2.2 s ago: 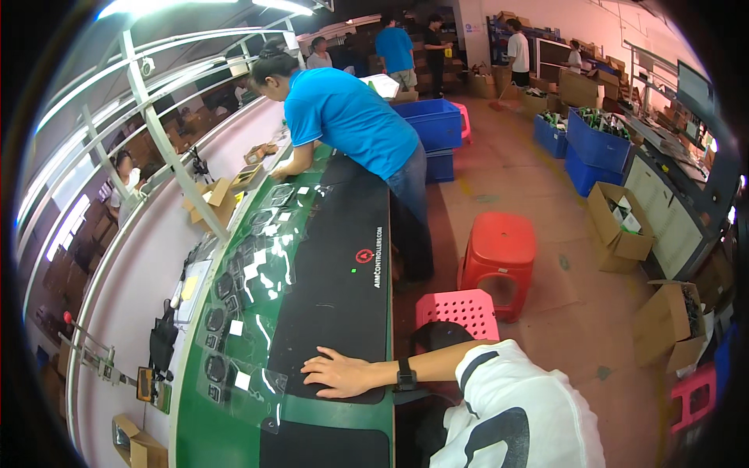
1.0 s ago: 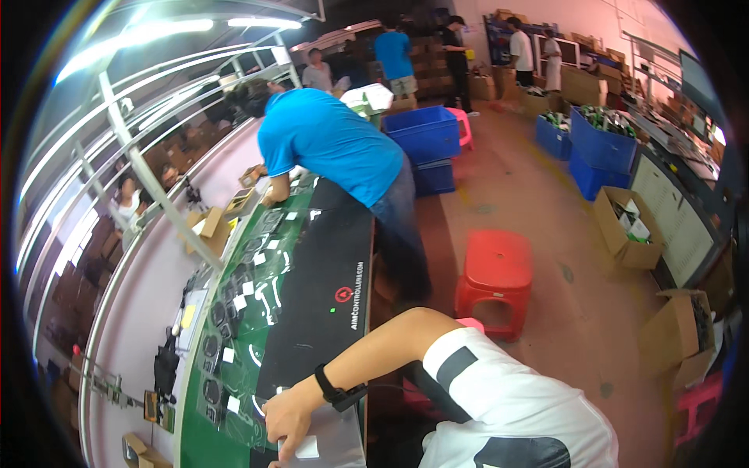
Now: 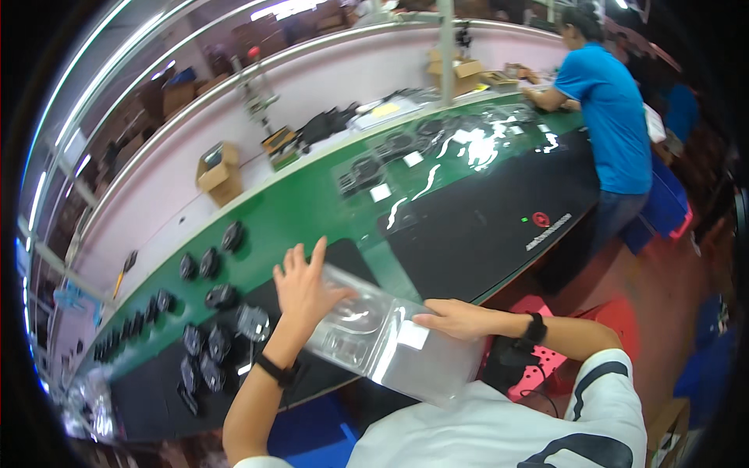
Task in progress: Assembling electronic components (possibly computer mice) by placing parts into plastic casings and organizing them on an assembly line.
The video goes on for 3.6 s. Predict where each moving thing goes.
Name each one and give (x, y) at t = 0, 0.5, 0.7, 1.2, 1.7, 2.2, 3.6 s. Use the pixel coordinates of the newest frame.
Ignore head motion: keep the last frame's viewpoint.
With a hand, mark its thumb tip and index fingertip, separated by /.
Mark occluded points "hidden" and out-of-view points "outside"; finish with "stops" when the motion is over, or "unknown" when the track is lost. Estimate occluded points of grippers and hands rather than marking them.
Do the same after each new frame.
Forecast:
stack of clear plastic trays: (392, 339) (371, 350) (368, 351) (365, 337) (335, 324) (349, 319) (349, 333)
clear plastic blister tray: hidden hidden hidden hidden (336, 319) (349, 313) (357, 311)
black computer mouse: (233, 235) (233, 235) (233, 235) (233, 235) (239, 235) (288, 266) (349, 284)
left hand: (347, 295)/(319, 236) (372, 306)/(349, 262) (363, 303)/(338, 265) (369, 295)/(356, 256) (251, 245)/(223, 233) (308, 289)/(254, 253) outside
right hand: (414, 322)/(431, 321) (411, 377)/(421, 363) (417, 376)/(426, 343) (376, 322)/(364, 278) (358, 312)/(332, 266) (344, 291)/(332, 255) (379, 289)/(376, 285)

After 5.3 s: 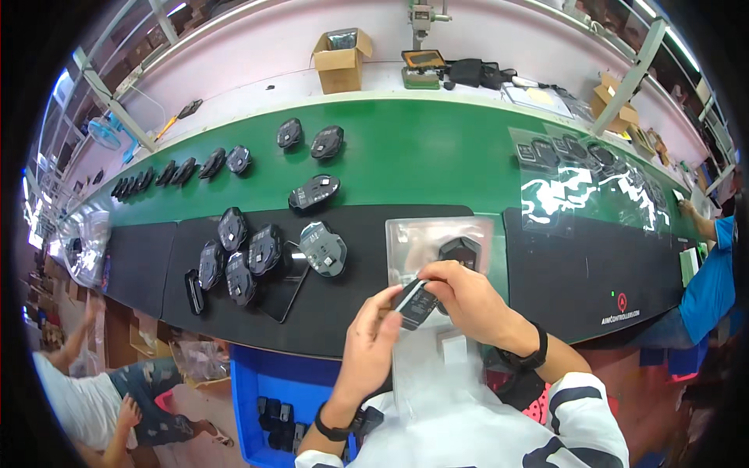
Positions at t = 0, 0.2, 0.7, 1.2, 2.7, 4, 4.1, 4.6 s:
stack of clear plastic trays: (439, 316) (439, 316) (432, 320) (429, 326) (423, 303) (438, 309) stops
clear plastic blister tray: (439, 298) (435, 304) (434, 302) (435, 306) (489, 140) stops
clear plastic blister tray: hidden hidden hidden hidden (425, 288) (439, 297) stops
black computer mouse: (459, 257) (456, 265) (450, 284) (458, 283) (494, 133) stops
black computer mouse: (314, 192) (314, 192) (314, 192) (338, 177) (448, 258) (456, 277) stops
small black mouse part: (414, 303) (415, 296) (414, 289) (419, 289) (471, 130) stops
small black mouse part: hidden hidden hidden hidden hidden (287, 419) (293, 411) (420, 389)
left hand: (397, 316)/(395, 290) (413, 313)/(390, 288) (392, 281)/(372, 264) (349, 197)/(324, 167) (451, 310)/(488, 284) (293, 422)/(279, 419) (300, 419)/(284, 413) (417, 400)/(422, 355)
right hand: (428, 297)/(428, 272) (428, 288)/(410, 273) (419, 263)/(429, 218) (424, 233)/(446, 231) (503, 287)/(486, 235) (544, 265)/(547, 249) (525, 305)/(525, 290) (432, 382)/(420, 380)

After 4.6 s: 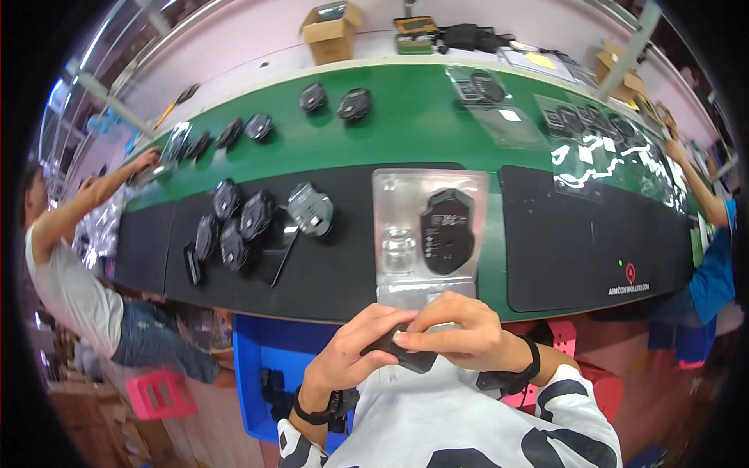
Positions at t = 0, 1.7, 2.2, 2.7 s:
stack of clear plastic trays: (428, 257) hidden (414, 245) (427, 277)
clear plastic blister tray: (428, 246) hidden (482, 128) (456, 112)
black computer mouse: (446, 230) hidden (509, 111) (459, 88)
black computer mouse: (355, 104) hidden (449, 234) (447, 259)
small black mouse part: (404, 349) hidden hidden (432, 93)
left hand: (401, 361)/(407, 311) (328, 168)/(260, 111) (448, 274)/(424, 217) (473, 297)/(442, 256)
right hand: (418, 342)/(400, 337) (367, 164)/(398, 165) (457, 63)/(457, 64) (434, 49)/(435, 44)

